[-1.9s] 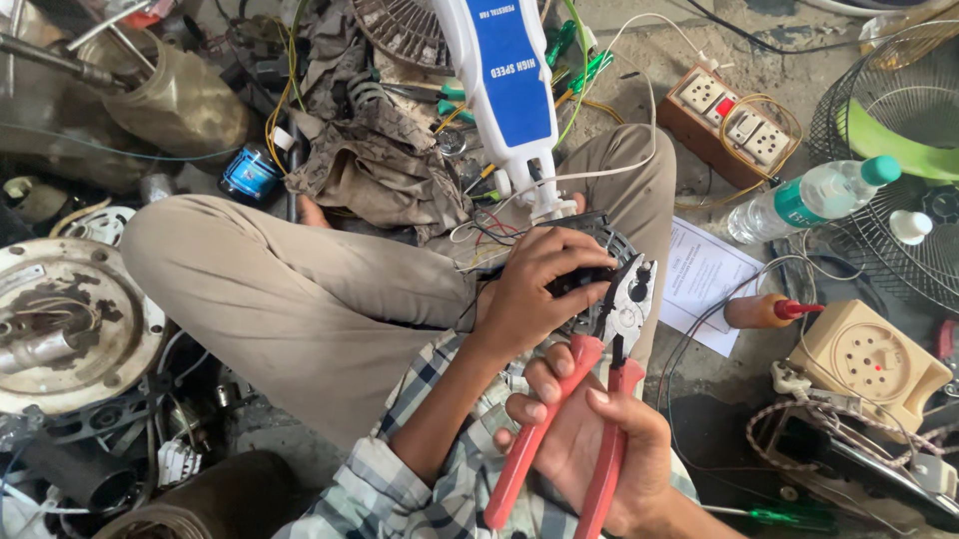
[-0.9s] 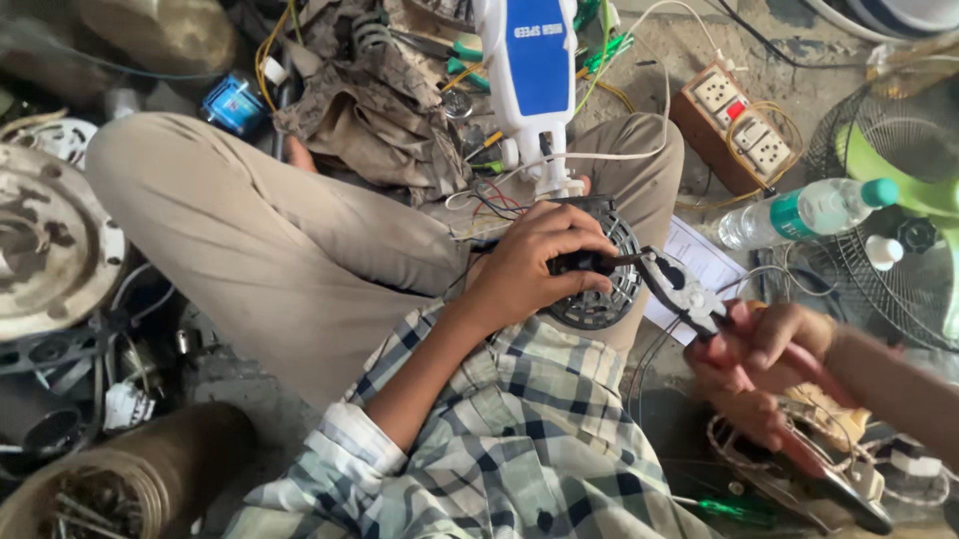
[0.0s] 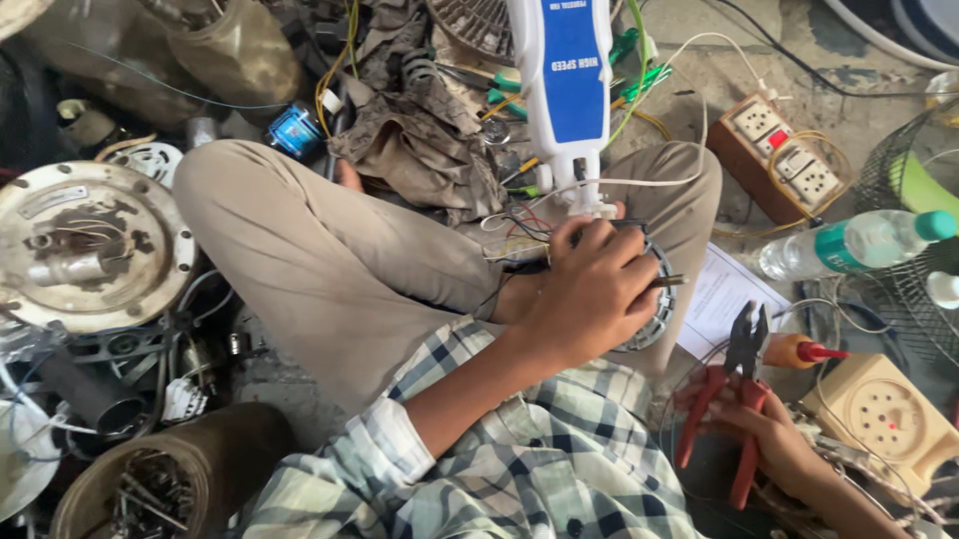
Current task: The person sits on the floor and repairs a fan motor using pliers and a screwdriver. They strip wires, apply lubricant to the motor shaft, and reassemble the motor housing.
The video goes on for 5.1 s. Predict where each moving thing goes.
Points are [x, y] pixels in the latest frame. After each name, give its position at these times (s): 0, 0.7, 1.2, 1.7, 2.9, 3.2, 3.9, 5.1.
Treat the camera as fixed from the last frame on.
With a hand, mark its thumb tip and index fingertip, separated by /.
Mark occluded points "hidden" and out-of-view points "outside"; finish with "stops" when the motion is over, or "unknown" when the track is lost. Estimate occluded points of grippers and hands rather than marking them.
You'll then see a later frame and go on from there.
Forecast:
red-handled pliers: [734, 389] [670, 403] [729, 349] [616, 328] [729, 302] [755, 296] [750, 295] [734, 281]
metal fan motor with black cover: [629, 287] [629, 287] [499, 301] [482, 278] [608, 211] [603, 196] [634, 201] [639, 201]
white and blue fan body: [566, 75] [554, 51] [523, 86] [502, 90] [568, 39] [574, 28] [590, 37] [581, 18]
left hand: [655, 292]/[648, 281] [676, 290]/[645, 220] [487, 289]/[473, 234] [372, 244]/[416, 238] [493, 204]/[530, 190] [532, 176]/[544, 167] [555, 245]/[554, 234] [619, 161]/[588, 168]
right hand: [713, 405]/[697, 380] [647, 417]/[649, 408] [706, 365]/[698, 355] [611, 349]/[600, 341] [709, 307]/[699, 304] [730, 300]/[724, 294] [726, 300]/[712, 296] [690, 297]/[677, 292]

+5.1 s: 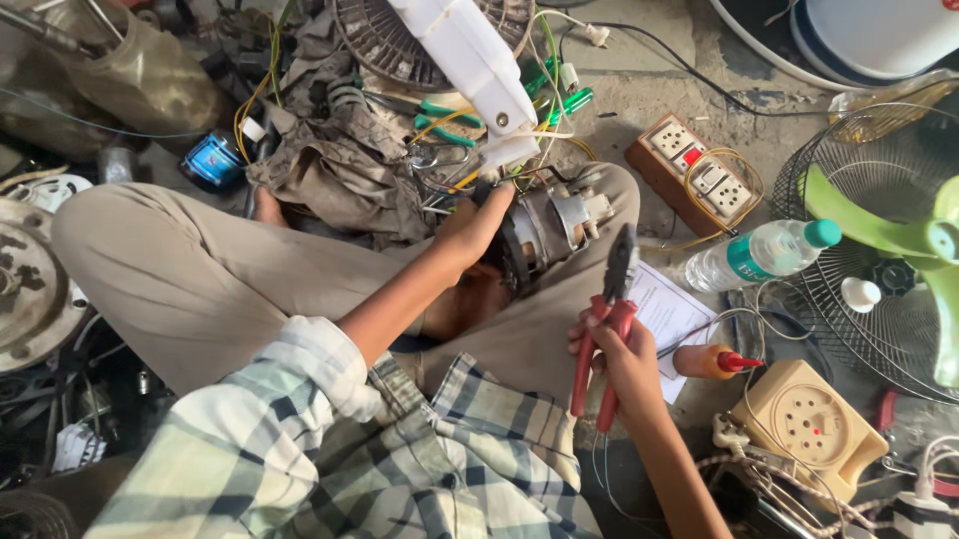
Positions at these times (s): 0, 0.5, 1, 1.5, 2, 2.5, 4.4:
red-handled pliers: [610, 314] [599, 282] [549, 376] [385, 448] stops
metal fan motor with black cover: [542, 228] [506, 230] [503, 226] [536, 105] [409, 218] [362, 276] hidden
white and blue fan body: [465, 52] [402, 42] [395, 40] outside [225, 17] [201, 101] hidden
left hand: [514, 191]/[495, 196] [419, 203]/[450, 215] [424, 209]/[458, 213] [418, 116]/[484, 105] [353, 197]/[408, 178] [321, 257]/[343, 229] unknown
right hand: [596, 321]/[586, 316] [603, 319]/[593, 303] [575, 406]/[581, 383] [559, 323]/[561, 272] [504, 255]/[494, 234] [440, 239]/[436, 253] unknown

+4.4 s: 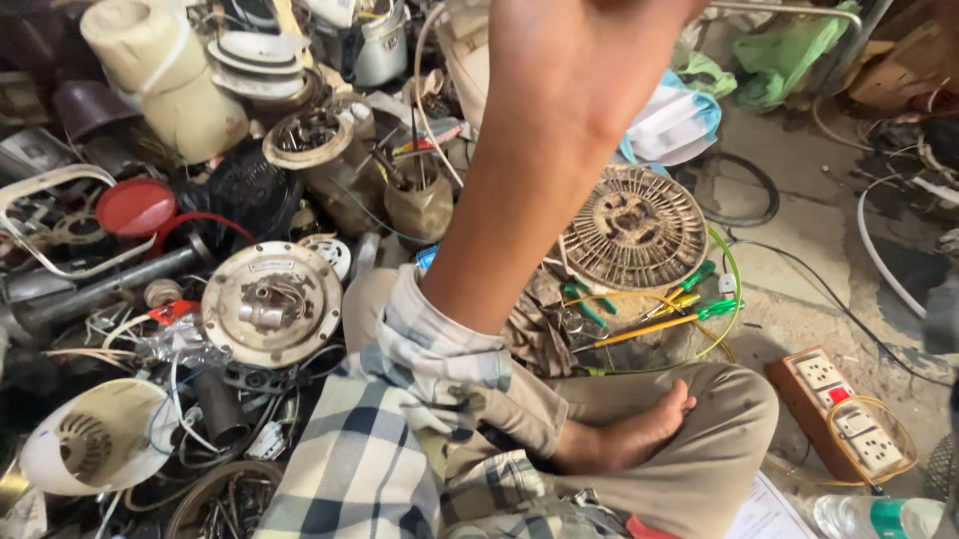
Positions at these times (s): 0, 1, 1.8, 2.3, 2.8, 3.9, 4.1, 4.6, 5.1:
metal fan motor with black cover: hidden [448, 360] [460, 393] [511, 428] [517, 416] [501, 130] stops
white and blue fan body: hidden [502, 193] [550, 209] [623, 232] [727, 235] [660, 193] [669, 218] [615, 171] [628, 186]
metal pole with green collar: hidden hidden [658, 92] [658, 92] [658, 92] hidden hidden [794, 172] [833, 200]
right hand: [629, 8]/[597, 33] [522, 397]/[522, 377] [583, 285]/[568, 283] [635, 259]/[611, 255] [746, 263]/[720, 245] [625, 170]/[613, 171] [630, 184]/[613, 185] [740, 231]/[753, 248] [721, 228]/[739, 236]

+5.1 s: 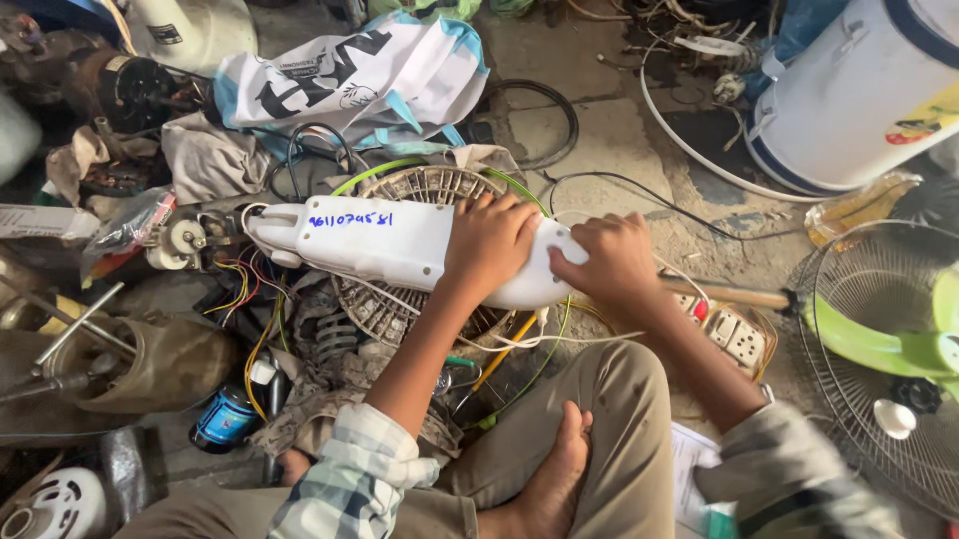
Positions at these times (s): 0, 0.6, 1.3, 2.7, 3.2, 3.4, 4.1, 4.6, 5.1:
white and blue fan body: [420, 244] [430, 250] [428, 258] [450, 269] [444, 260] [437, 275] [450, 268] [450, 268] [440, 285]
metal pole with green collar: [692, 289] [794, 325] [704, 298] [705, 305] [791, 318] [785, 297] [691, 268] stops
left hand: [536, 219]/[534, 214] [548, 235]/[549, 222] [603, 275]/[592, 210] [560, 274]/[544, 248] [536, 280]/[524, 252] [577, 287]/[550, 249] [598, 240]/[565, 200] [597, 183]/[553, 138] [495, 276]/[484, 259]
right hand: [552, 256]/[577, 252] [596, 291]/[589, 252] [802, 317]/[768, 304] [768, 315]/[755, 307] [872, 367]/[854, 352] [868, 345]/[840, 328] [692, 304]/[677, 291] [625, 369]/[622, 339] [583, 299]/[588, 257]

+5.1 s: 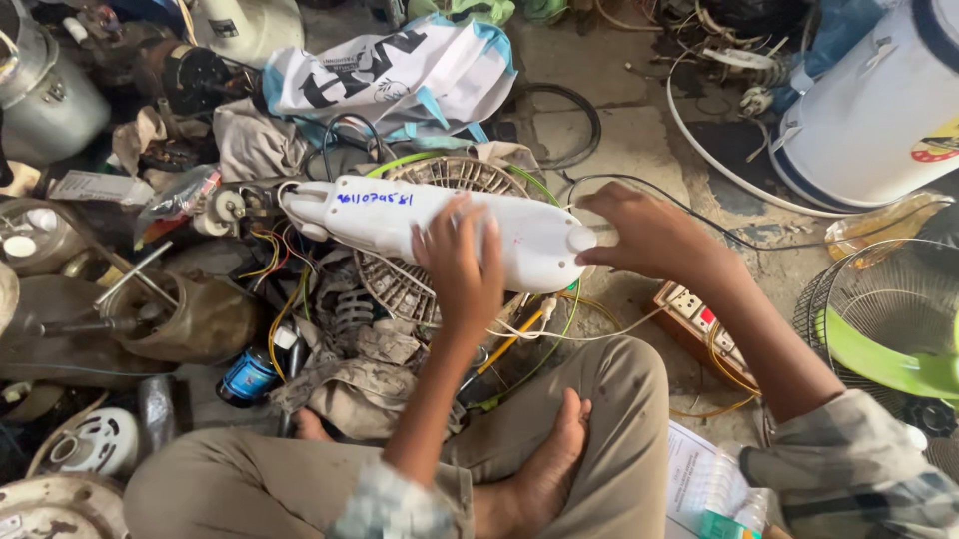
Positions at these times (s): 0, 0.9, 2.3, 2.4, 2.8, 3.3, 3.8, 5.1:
metal fan motor with black cover: [237, 210] [237, 210] [237, 210] [237, 210] [250, 205] [261, 201] [344, 370] hidden
white and blue fan body: [442, 232] [436, 225] [447, 239] [460, 238] [488, 231] [472, 220] [487, 188] [434, 222]
metal pole with green collar: [691, 256] [691, 256] [691, 256] [691, 256] [691, 256] [691, 256] [691, 256] outside
left hand: [491, 227]/[484, 213] [260, 384]/[256, 376] [288, 399]/[284, 393] [287, 401]/[281, 393] [270, 172]/[241, 170] [248, 169]/[242, 171] [315, 391]/[300, 371] [543, 411]/[537, 417]
right hand: [570, 254]/[580, 218] [620, 245]/[623, 220] [434, 276]/[442, 190] [409, 271]/[408, 169] [379, 251]/[358, 170] [372, 250]/[331, 176] [463, 278]/[399, 229] outside/[947, 413]

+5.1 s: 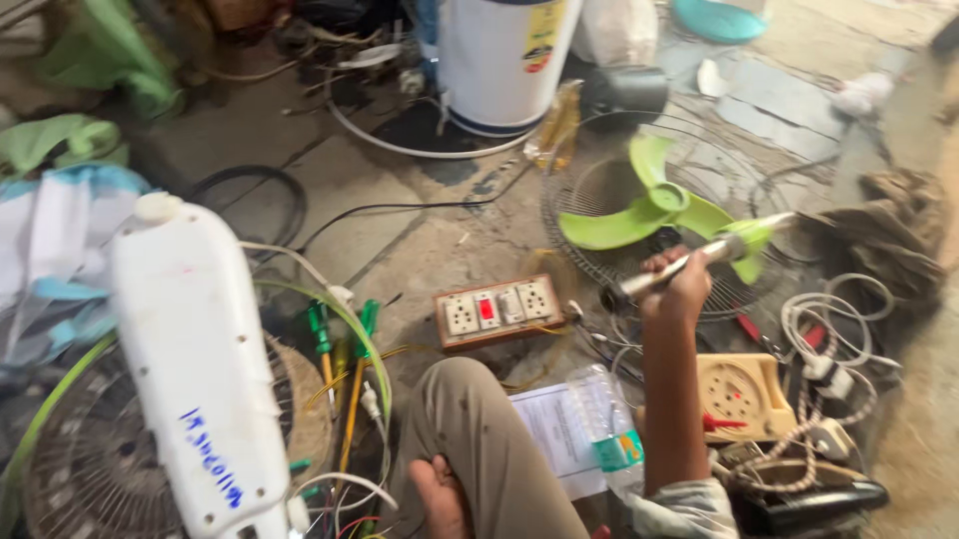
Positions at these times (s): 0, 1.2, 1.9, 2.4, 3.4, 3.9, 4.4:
metal fan motor with black cover: hidden outside outside [425, 452] stops
white and blue fan body: [202, 374] [251, 341] [275, 347] [368, 291] [370, 297] [380, 303] [376, 311]
metal pole with green collar: [697, 260] hidden hidden [609, 288] stops
left hand: [439, 454]/[439, 464] outside [297, 538]/outside [321, 488]/[319, 468] [339, 477]/[350, 478] [351, 458]/[354, 491] [411, 510]/[367, 477]
right hand: [688, 248]/[673, 250] outside/[345, 522] [436, 481]/[435, 458] [492, 419]/[492, 429] [504, 404]/[497, 407] [499, 406]/[492, 401] outside/[497, 529]

